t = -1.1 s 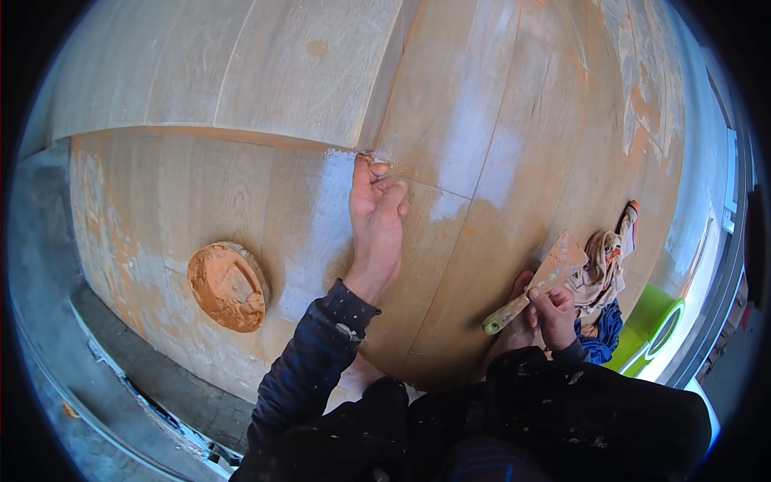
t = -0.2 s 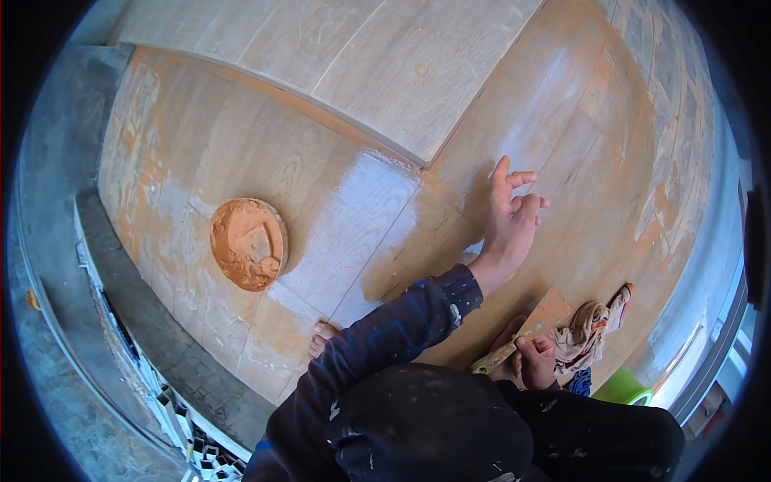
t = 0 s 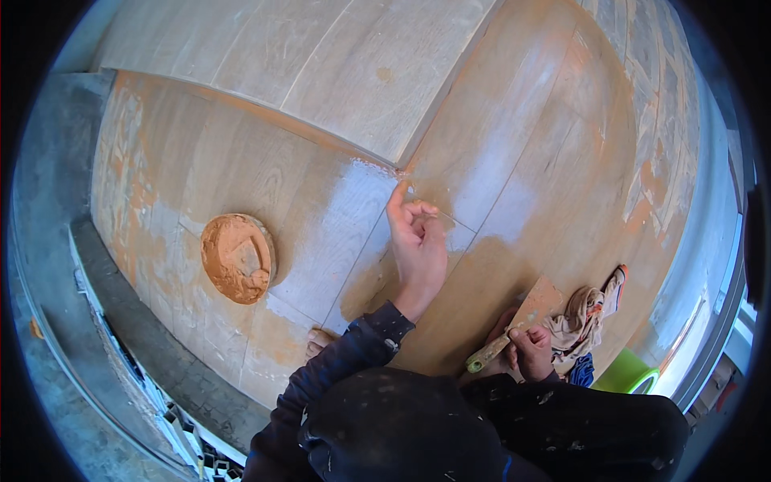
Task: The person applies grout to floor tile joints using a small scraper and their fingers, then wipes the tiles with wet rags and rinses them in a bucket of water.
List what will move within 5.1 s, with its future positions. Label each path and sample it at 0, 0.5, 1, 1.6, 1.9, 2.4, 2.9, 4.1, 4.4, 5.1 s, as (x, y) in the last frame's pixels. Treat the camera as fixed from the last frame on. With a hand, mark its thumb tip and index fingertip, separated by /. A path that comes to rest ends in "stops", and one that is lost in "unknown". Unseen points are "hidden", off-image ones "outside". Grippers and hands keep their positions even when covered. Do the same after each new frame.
putty knife with green handle: (518, 327) (523, 324) (520, 326) (507, 333) (502, 338) (497, 331) (499, 332) (498, 304) (495, 312) (497, 300)
small grout-soaked sponge wad: (259, 280) (259, 280) (259, 280) (259, 280) (259, 280) hidden hidden (185, 89) (225, 93) (203, 83)
left hand: (435, 218)/(407, 183) (466, 200)/(415, 169) (446, 192)/(394, 163) (367, 184)/(323, 159) (354, 262)/(339, 217) (248, 284)/(237, 270) (245, 289)/(237, 272) (189, 97)/(182, 86) (212, 105)/(209, 88) (202, 101)/(195, 87)
right hand: (512, 331)/(507, 335) (518, 328)/(513, 332) (515, 331)/(512, 339) (505, 333)/(506, 345) (496, 338)/(496, 352) (497, 331)/(497, 354) (497, 328)/(496, 358) (497, 305)/(497, 332) (496, 310)/(495, 331) (497, 296)/(495, 323)

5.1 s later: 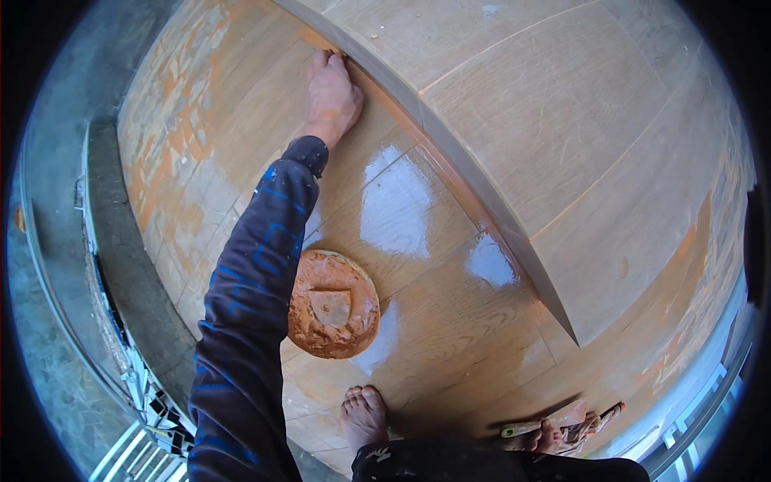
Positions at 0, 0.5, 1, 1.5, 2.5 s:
putty knife with green handle: (548, 422) (546, 431) (569, 430) (579, 442) (578, 441)
small grout-soaked sponge wad: (330, 54) (474, 239) hidden hidden hidden
left hand: (336, 89)/(332, 62) (492, 291)/(490, 247) (413, 375)/(397, 353) (413, 397)/(405, 390) (379, 403)/(388, 391)
right hand: (549, 418)/(540, 437) (548, 430)/(537, 449) (564, 431)/(560, 439) (574, 444)/(569, 452) (572, 443)/(569, 452)

